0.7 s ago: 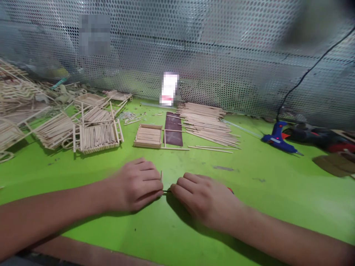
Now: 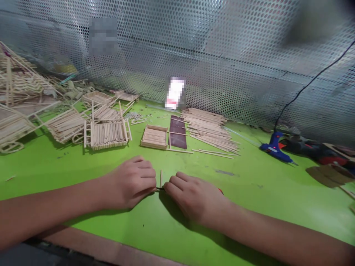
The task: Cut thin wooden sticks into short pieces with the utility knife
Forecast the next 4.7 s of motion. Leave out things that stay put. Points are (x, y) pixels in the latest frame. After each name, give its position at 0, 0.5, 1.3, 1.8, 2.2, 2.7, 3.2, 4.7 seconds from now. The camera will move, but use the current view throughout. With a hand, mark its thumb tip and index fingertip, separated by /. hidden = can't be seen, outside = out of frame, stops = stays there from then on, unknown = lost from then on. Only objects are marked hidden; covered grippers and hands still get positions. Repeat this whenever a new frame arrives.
red and black utility knife: (187, 191) (202, 192) (203, 195) (205, 195) (206, 195) (194, 192) (193, 192) (200, 192)
short thin wooden stick: (160, 181) (178, 184) (174, 184) (173, 184) (174, 183) (169, 181) stops
left hand: (158, 186)/(149, 191) (173, 189)/(161, 195) (180, 194)/(182, 189) (178, 195)/(181, 186) (175, 189)/(171, 192) (163, 185)/(159, 187) (153, 158)/(149, 161) (170, 193)/(167, 188)
right hand: (174, 194)/(169, 196) (191, 195)/(186, 197) (190, 197)/(183, 197) (197, 198)/(187, 197) (197, 198)/(186, 198) (184, 194)/(175, 195) (182, 194)/(176, 194) (187, 195)/(181, 197)

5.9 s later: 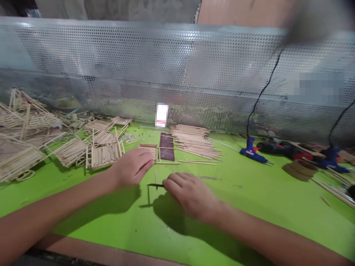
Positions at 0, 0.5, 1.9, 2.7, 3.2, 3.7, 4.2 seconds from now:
red and black utility knife: (182, 187) (184, 188) (191, 172) stops
short thin wooden stick: (156, 177) (155, 179) (157, 178) (164, 178) (162, 187) hidden hidden
left hand: (153, 162)/(149, 171) (162, 187)/(162, 177) (162, 182)/(163, 182) (163, 179)/(163, 178) (161, 188)/(161, 188) (162, 195)/(166, 192) (165, 189)/(162, 191)
right hand: (171, 190)/(164, 189) (168, 187)/(168, 188) (177, 169)/(176, 169) (168, 177)/(167, 186) (167, 189)/(169, 193) (173, 194)/(172, 196) (170, 193)/(171, 194)

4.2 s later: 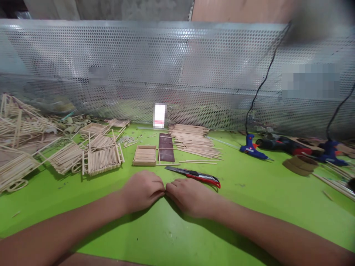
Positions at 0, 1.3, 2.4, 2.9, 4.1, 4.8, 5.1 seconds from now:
short thin wooden stick: hidden hidden hidden hidden (163, 190) (152, 180) (151, 181)
left hand: (166, 192)/(163, 195) (117, 150)/(119, 151) (110, 157)/(111, 160) (129, 149)/(135, 149) (157, 205)/(164, 187) (148, 189)/(156, 172) (146, 187)/(154, 171)
right hand: (172, 196)/(172, 197) (167, 193)/(175, 198) (166, 193)/(174, 198) (166, 194)/(173, 199) (165, 200)/(159, 197) (177, 171)/(180, 171) (177, 169)/(179, 169)

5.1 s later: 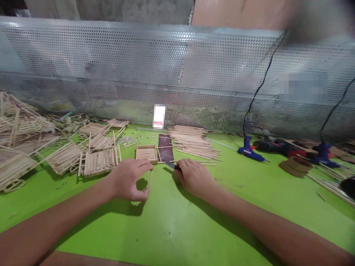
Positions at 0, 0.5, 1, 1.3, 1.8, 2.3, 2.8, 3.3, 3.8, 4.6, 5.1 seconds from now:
red and black utility knife: (192, 172) (186, 177) (181, 192) (181, 191) (181, 192) (181, 191) (181, 192) (183, 191) (177, 190) stops
short thin wooden stick: (150, 181) (153, 178) (155, 188) (155, 188) (156, 190) (156, 189) (156, 189) hidden hidden (154, 190) (153, 190)
left hand: (145, 187)/(153, 171) (151, 185)/(153, 171) (155, 198)/(155, 186) (155, 197)/(155, 186) (149, 192)/(160, 184) (149, 185)/(158, 189) (149, 186)/(157, 187) (154, 194)/(148, 197) (149, 194)/(143, 197) (154, 202)/(156, 183) (156, 199)/(159, 187)
right hand: (176, 169)/(177, 170) (173, 176)/(173, 174) (170, 196)/(169, 197) (170, 196)/(169, 196) (169, 196)/(168, 196) (170, 196)/(168, 196) (168, 196)/(168, 196) (169, 195)/(169, 197) (163, 195)/(163, 197) (166, 193)/(167, 195) (164, 196)/(165, 196)

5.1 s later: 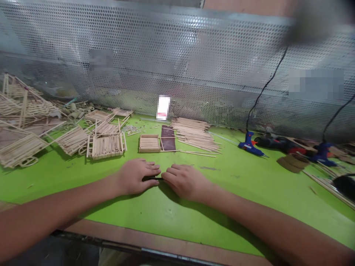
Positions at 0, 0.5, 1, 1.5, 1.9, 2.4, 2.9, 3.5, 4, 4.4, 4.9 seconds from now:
red and black utility knife: (179, 178) (182, 179) (181, 179) (175, 178) (180, 175) (188, 177) (183, 177) (188, 180) (185, 178) (179, 177) (177, 177)
short thin wooden stick: (156, 175) (156, 176) (156, 176) (151, 175) (157, 174) hidden hidden (166, 174) (165, 174) (159, 172) (158, 177)
left hand: (158, 183)/(162, 173) (158, 183)/(162, 173) (157, 178)/(152, 180) (150, 177)/(144, 179) (151, 170)/(147, 172) (173, 187)/(173, 174) (168, 181)/(173, 177) (169, 177)/(166, 178) (164, 176)/(162, 178) (155, 172)/(152, 175) (158, 177)/(160, 177)
right hand: (166, 181)/(167, 181) (170, 180)/(170, 183) (170, 180)/(169, 182) (165, 180)/(163, 182) (168, 178)/(163, 176) (177, 183)/(176, 183) (177, 183)/(174, 182) (181, 183)/(177, 183) (181, 179)/(174, 182) (168, 179)/(164, 178) (164, 178)/(161, 176)

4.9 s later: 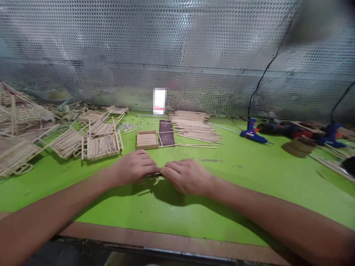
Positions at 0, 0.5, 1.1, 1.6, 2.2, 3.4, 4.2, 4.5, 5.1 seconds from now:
red and black utility knife: (176, 172) (176, 174) (184, 154) (186, 152) stops
short thin wooden stick: (157, 174) (158, 177) (150, 167) (159, 170) (157, 173) (160, 175) (140, 154) (133, 146) (116, 134)
left hand: (157, 174)/(160, 173) (158, 175)/(160, 175) (156, 168)/(162, 168) (160, 173)/(167, 166) (157, 178)/(159, 175) (157, 176)/(159, 177) (154, 171)/(154, 173) (134, 148)/(137, 150) (117, 134)/(120, 133)
right hand: (164, 175)/(160, 173) (166, 176)/(160, 174) (173, 153)/(174, 154) (159, 172)/(163, 176) (164, 176)/(166, 178) (166, 175)/(169, 179) (163, 175)/(168, 178) stops

